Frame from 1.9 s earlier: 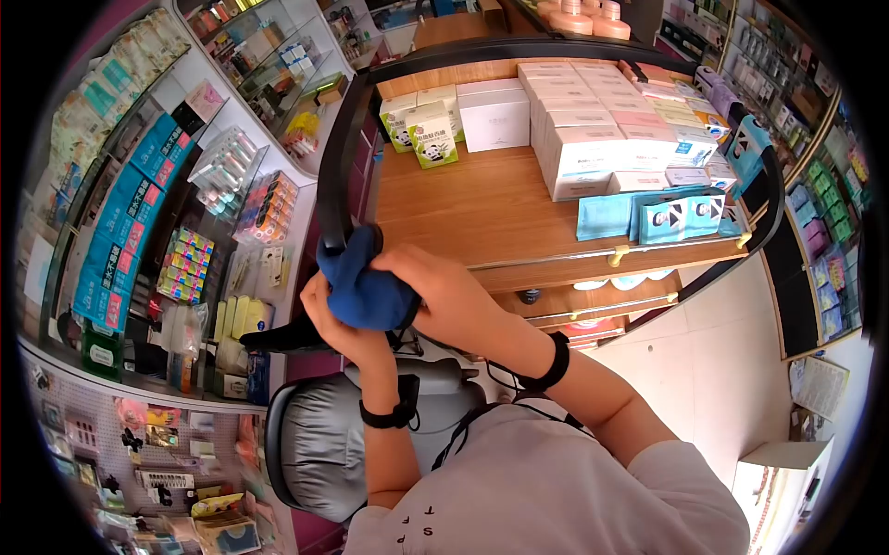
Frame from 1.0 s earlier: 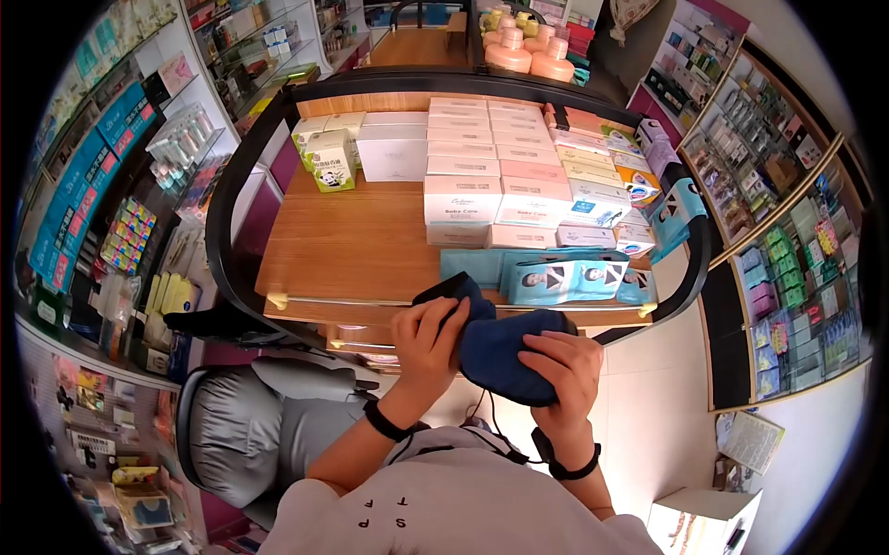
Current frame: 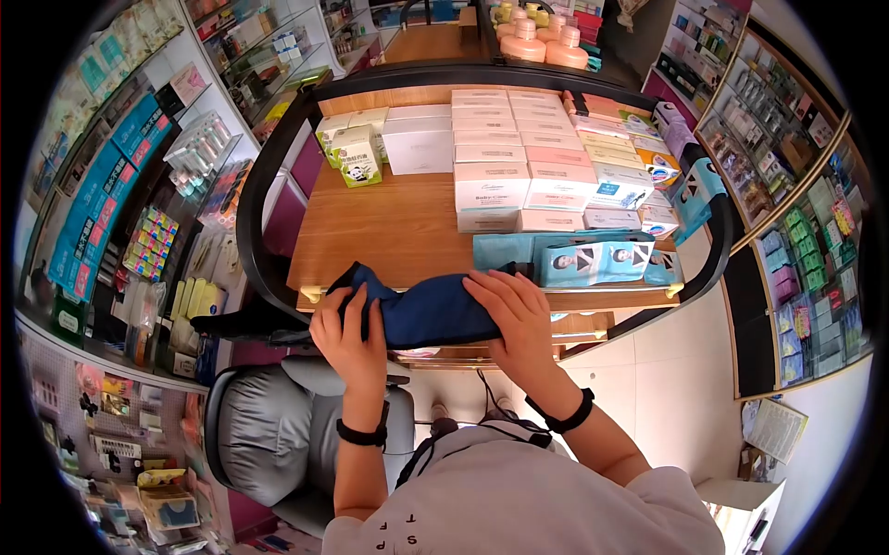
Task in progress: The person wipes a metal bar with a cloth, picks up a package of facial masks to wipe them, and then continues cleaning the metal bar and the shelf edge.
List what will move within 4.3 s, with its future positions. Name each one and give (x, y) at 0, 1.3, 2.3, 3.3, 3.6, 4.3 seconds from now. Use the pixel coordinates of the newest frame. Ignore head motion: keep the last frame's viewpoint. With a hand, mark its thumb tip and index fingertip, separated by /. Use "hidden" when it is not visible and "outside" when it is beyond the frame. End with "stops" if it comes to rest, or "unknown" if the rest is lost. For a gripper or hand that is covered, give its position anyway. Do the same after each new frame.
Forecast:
dark blue cloth: (424, 311) (343, 309) (415, 325) (368, 297) (362, 275) (408, 274)
left hand: (370, 299)/(361, 284) (317, 300)/(302, 280) (390, 314)/(389, 283) (371, 340)/(353, 317) (379, 338)/(355, 310) (412, 329)/(397, 304)
right hand: (500, 323)/(472, 276) (382, 323)/(357, 275) (475, 344)/(442, 308) (350, 281)/(370, 251) (343, 255)/(349, 213) (396, 241)/(424, 226)

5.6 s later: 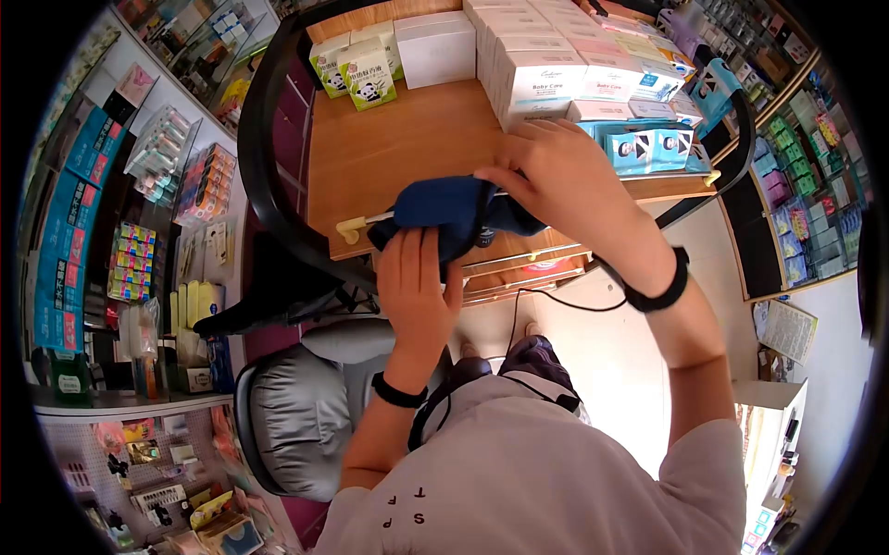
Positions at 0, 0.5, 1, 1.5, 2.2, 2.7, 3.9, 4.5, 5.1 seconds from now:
dark blue cloth: (451, 212) (463, 207) (362, 225) (483, 198) (477, 187) (457, 180) (428, 220) (551, 251) (723, 272)
long strip of light blue facial mask sachets: (643, 148) (643, 148) (643, 148) (643, 148) (643, 148) (643, 148) (643, 148) (643, 148) (669, 154)
left hand: (447, 257)/(432, 223) (445, 260)/(436, 229) (327, 278)/(311, 260) (459, 169)/(436, 167) (456, 166)/(431, 171) (399, 177)/(378, 172) (398, 285)/(387, 261) (505, 280)/(505, 253) (672, 155)/(671, 126)
right hand: (480, 173)/(516, 173) (522, 250)/(527, 196) (439, 273)/(423, 221) (513, 270)/(511, 216) (512, 239)/(501, 202) (526, 247)/(513, 196) (478, 231)/(458, 182) (595, 246)/(592, 223) (743, 275)/(745, 259)

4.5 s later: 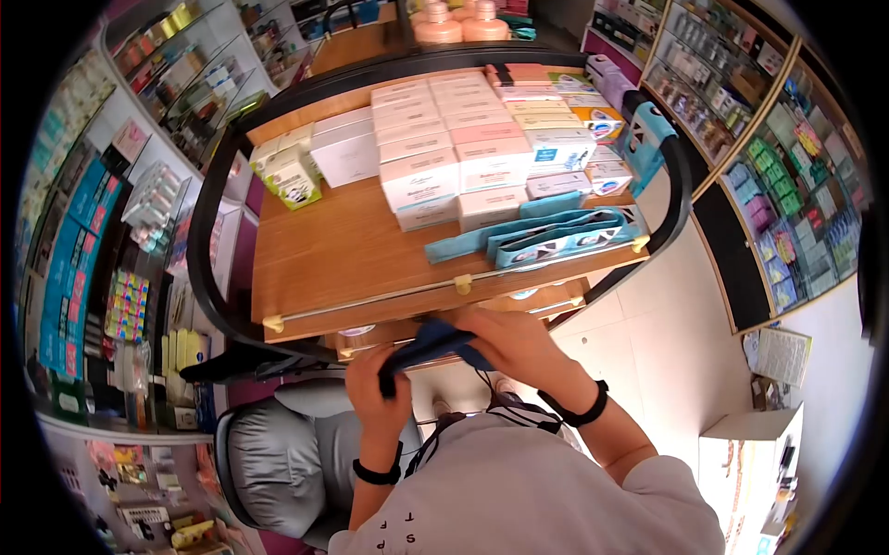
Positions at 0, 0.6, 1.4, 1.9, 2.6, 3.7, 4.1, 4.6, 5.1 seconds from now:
dark blue cloth: (428, 347) (649, 345) (623, 328) (378, 384) (410, 394) (587, 395) (570, 390) (597, 374) (574, 372)
long strip of light blue facial mask sachets: (553, 239) (572, 231) (383, 252) (382, 400) (420, 408) (566, 330) (536, 332) (524, 370) (520, 374)
left hand: (393, 369)/(389, 347) (569, 237)/(566, 206) (398, 301)/(386, 310) (391, 415)/(379, 416) (401, 416)/(392, 383) (573, 390)/(579, 364) (542, 392)/(540, 378) (531, 389)/(522, 380) (525, 389)/(524, 370)
right hand: (472, 340)/(463, 322) (677, 344)/(676, 329) (664, 310)/(666, 294) (407, 399)/(361, 370) (436, 418)/(389, 409) (584, 407)/(585, 394) (561, 410)/(560, 399) (583, 378)/(592, 364) (560, 373)/(564, 357)

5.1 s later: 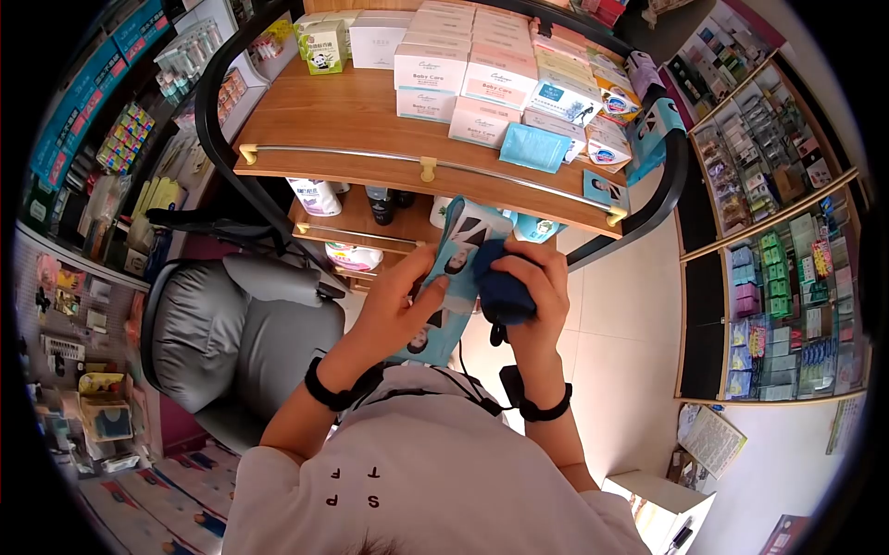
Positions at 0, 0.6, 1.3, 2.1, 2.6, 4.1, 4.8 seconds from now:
dark blue cloth: (501, 284) (384, 302) (355, 315) (427, 317) (411, 325) (396, 331) (372, 308)
long strip of light blue facial mask sachets: (450, 282) (350, 239) (302, 254) (341, 258) (347, 249) (379, 239) (325, 248)
left hand: (446, 278)/(451, 259) (342, 235)/(344, 238) (285, 250)/(293, 266) (322, 247)/(327, 260) (331, 245)/(335, 249) (332, 270)/(388, 237) (287, 246)/(359, 226)
right hand: (488, 284)/(496, 258) (403, 326)/(365, 306) (375, 328)/(338, 315) (445, 324)/(415, 295) (433, 335)/(402, 304) (397, 336)/(385, 296) (377, 331)/(340, 298)

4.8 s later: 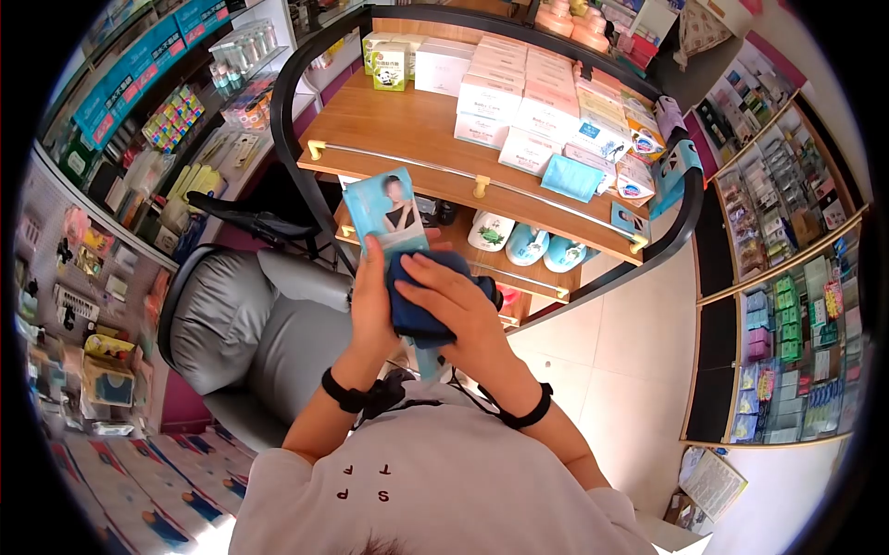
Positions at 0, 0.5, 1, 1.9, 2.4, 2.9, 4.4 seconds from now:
dark blue cloth: (428, 294) (474, 300) (458, 312) (425, 320) (483, 290) (545, 264) (573, 260)
long strip of light blue facial mask sachets: (394, 236) (368, 260) (378, 253) (373, 227) (442, 283) (448, 295) (476, 365)
left hand: (363, 227)/(425, 223) (310, 225)/(371, 209) (316, 211)/(395, 200) (320, 206)/(395, 194) (421, 247)/(443, 246) (434, 261)/(445, 254) (383, 346)/(423, 340)
right hand: (428, 318)/(404, 280) (476, 306)/(472, 264) (422, 329)/(429, 286) (428, 350)/(399, 320) (472, 304)/(478, 264) (539, 262)/(556, 237) (574, 273)/(579, 237)

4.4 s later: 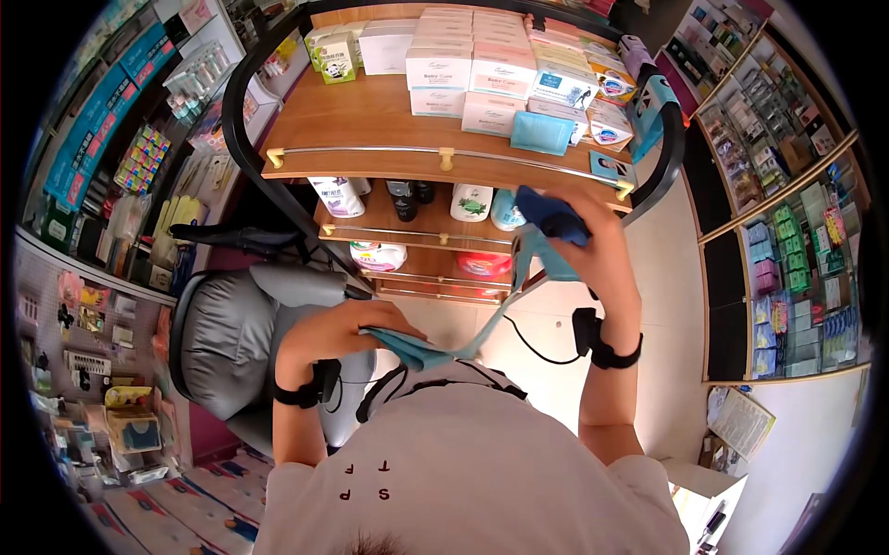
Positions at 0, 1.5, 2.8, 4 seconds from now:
dark blue cloth: (553, 218) (360, 281) (417, 311) (481, 265)
long strip of light blue facial mask sachets: (469, 344) (337, 242) (310, 260) (389, 275)
left hand: (375, 340)/(413, 327) (311, 244)/(338, 235) (269, 252)/(283, 241) (346, 308)/(346, 326)
right hand: (556, 231)/(554, 193) (380, 298)/(354, 266) (409, 304)/(394, 281) (491, 244)/(460, 209)

